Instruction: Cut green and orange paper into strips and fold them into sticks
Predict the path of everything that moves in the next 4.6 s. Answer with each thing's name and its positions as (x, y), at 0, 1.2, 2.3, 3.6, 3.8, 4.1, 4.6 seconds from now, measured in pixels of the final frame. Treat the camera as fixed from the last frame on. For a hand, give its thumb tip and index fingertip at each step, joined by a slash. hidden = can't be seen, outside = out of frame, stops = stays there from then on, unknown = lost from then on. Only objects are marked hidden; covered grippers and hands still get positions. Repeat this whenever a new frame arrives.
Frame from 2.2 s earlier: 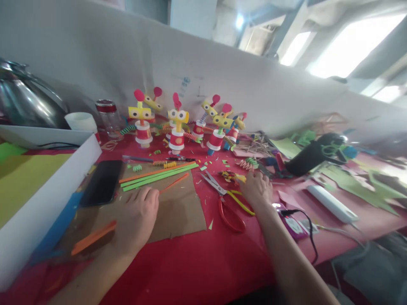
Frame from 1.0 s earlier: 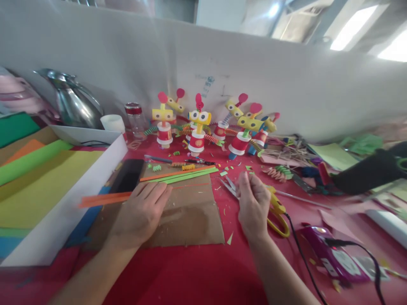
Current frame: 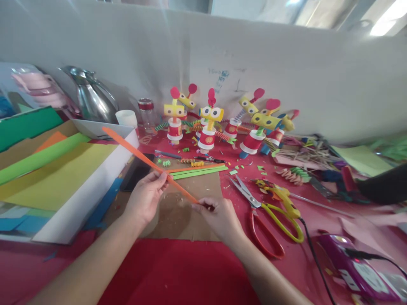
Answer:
orange folded paper strip: (155, 166) (190, 208) (191, 201) stops
left hand: (168, 173)/(165, 176) (195, 210)/(189, 217) (192, 205)/(188, 209) (191, 206)/(187, 210) (193, 207)/(189, 212) (193, 205)/(189, 211) (191, 205)/(186, 206)
right hand: (194, 205)/(193, 211) (196, 196)/(196, 204) (214, 185)/(215, 191) (212, 186)/(211, 189) (220, 181)/(219, 188) (224, 179)/(218, 184) (216, 182)/(216, 188)

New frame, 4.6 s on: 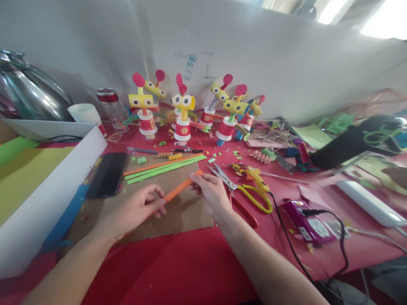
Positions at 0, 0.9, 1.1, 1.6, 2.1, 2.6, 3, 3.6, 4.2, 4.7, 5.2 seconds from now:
orange folded paper strip: (167, 197) (169, 193) (168, 193) (166, 194) (168, 195) (170, 192) (172, 192) (175, 189) (170, 191) stops
yellow hot glue gun: (253, 175) (253, 175) (244, 177) (205, 188) (200, 186) (207, 179) (211, 176) (219, 171) (213, 178) (210, 179) (259, 163)
left hand: (168, 199)/(164, 201) (162, 195)/(167, 194) (160, 196)/(167, 194) (160, 198)/(168, 195) (159, 200)/(170, 192) (161, 200)/(173, 190) (160, 200)/(173, 191) (160, 199)/(173, 190) (161, 199)/(172, 190) (161, 199)/(172, 191) (162, 195)/(163, 198)
right hand: (191, 172)/(192, 179) (252, 181)/(255, 181) unknown

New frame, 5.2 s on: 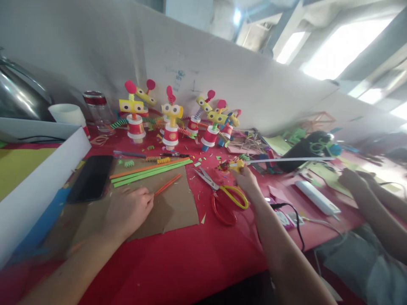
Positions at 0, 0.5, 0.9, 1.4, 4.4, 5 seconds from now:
orange folded paper strip: (156, 193) (158, 187) (155, 189) (164, 188) (156, 187) (153, 192)
yellow hot glue gun: (237, 166) (235, 174) (235, 174) (235, 174) (236, 173) (212, 180)
left hand: (151, 197)/(151, 200) (151, 190)/(154, 190) (146, 190)/(152, 190) (153, 195)/(160, 188) (143, 190)/(149, 189) (146, 196)/(148, 195)
right hand: (232, 170)/(233, 171) (183, 178)/(184, 176) (196, 166)/(198, 168) (172, 178)/(168, 181) (234, 176)/(240, 179) (206, 183)/(208, 190)

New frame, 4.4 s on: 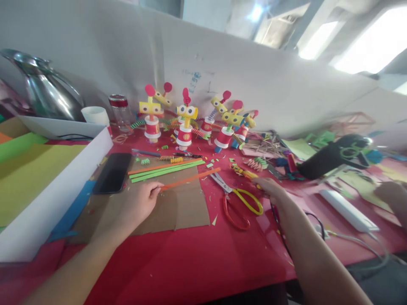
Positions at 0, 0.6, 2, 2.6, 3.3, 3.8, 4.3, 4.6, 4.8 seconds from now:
orange folded paper strip: (169, 186) (166, 190) (164, 192) (165, 189) (187, 175) (181, 180) (182, 173) (179, 175) (179, 170)
yellow hot glue gun: (251, 176) (225, 182) (196, 188) (229, 174) (250, 181) stops
left hand: (157, 187)/(163, 187) (160, 193)/(161, 193) (160, 193)/(161, 194) (158, 192)/(161, 194) (165, 185)/(167, 189) (162, 184)/(162, 192) (158, 181)/(159, 183) (158, 180)/(162, 178) (195, 180)/(192, 189)
right hand: (248, 180)/(254, 183) (219, 185)/(220, 192) (192, 196)/(193, 198) (223, 178)/(221, 186) (171, 189)/(173, 191) (209, 165)/(212, 171) (195, 172)/(195, 175) (202, 171)/(200, 172) (197, 177)/(199, 174)

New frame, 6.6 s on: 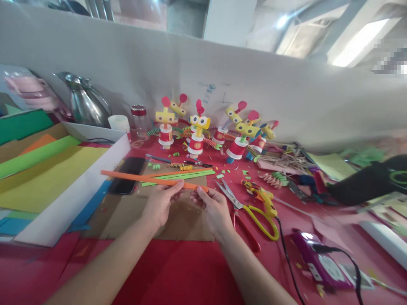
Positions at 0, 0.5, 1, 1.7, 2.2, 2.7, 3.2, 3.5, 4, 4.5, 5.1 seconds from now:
orange folded paper strip: (158, 181) (152, 183) (165, 174) (225, 183) (176, 174) (182, 183) (185, 182) (185, 182) (185, 182) (185, 182) (190, 183)
green folded paper strip: (181, 177) (181, 177) (181, 177) (181, 177) (181, 177) (181, 177) (181, 177) (181, 177) (181, 177) (181, 177) (191, 176)
left hand: (186, 182)/(183, 181) (189, 185)/(185, 182) (161, 171)/(159, 170) (183, 190)/(179, 187) (147, 180)/(148, 182) (155, 184)/(152, 187) (158, 184)/(160, 182) (161, 183)/(164, 182) (160, 183)/(164, 185) (143, 180)/(150, 180) (164, 190)/(164, 192)
right hand: (197, 187)/(194, 189) (198, 186)/(195, 189) (209, 181)/(208, 187) (214, 178)/(213, 180) (240, 175)/(243, 180) (202, 190)/(204, 200) (230, 194)/(231, 193) (229, 192)/(226, 189) (269, 195)/(273, 193) (223, 186)/(221, 190) (179, 194)/(181, 206)

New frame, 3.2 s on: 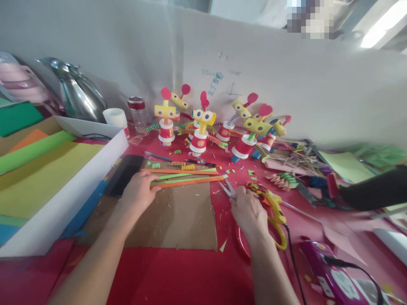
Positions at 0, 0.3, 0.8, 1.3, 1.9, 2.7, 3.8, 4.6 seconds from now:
orange folded paper strip: (188, 182) (188, 182) (188, 182) (188, 182) (193, 184) (163, 159) (126, 162) (121, 207)
green folded paper strip: (188, 179) (188, 179) (188, 179) (188, 179) (196, 178) (223, 172) (212, 160) (292, 175)
left hand: (158, 186)/(161, 183) (162, 185)/(165, 183) (161, 185)/(165, 186) (143, 182)/(150, 181) (165, 193)/(164, 195) (183, 189)/(181, 189) (190, 196)/(185, 189) (176, 210)/(172, 207)
right hand: (236, 198)/(237, 197) (236, 197)/(232, 193) (279, 201)/(283, 197) (229, 191)/(227, 195) (181, 200)/(183, 213) (207, 183)/(207, 193) (194, 194)/(197, 191) (213, 205)/(211, 203)

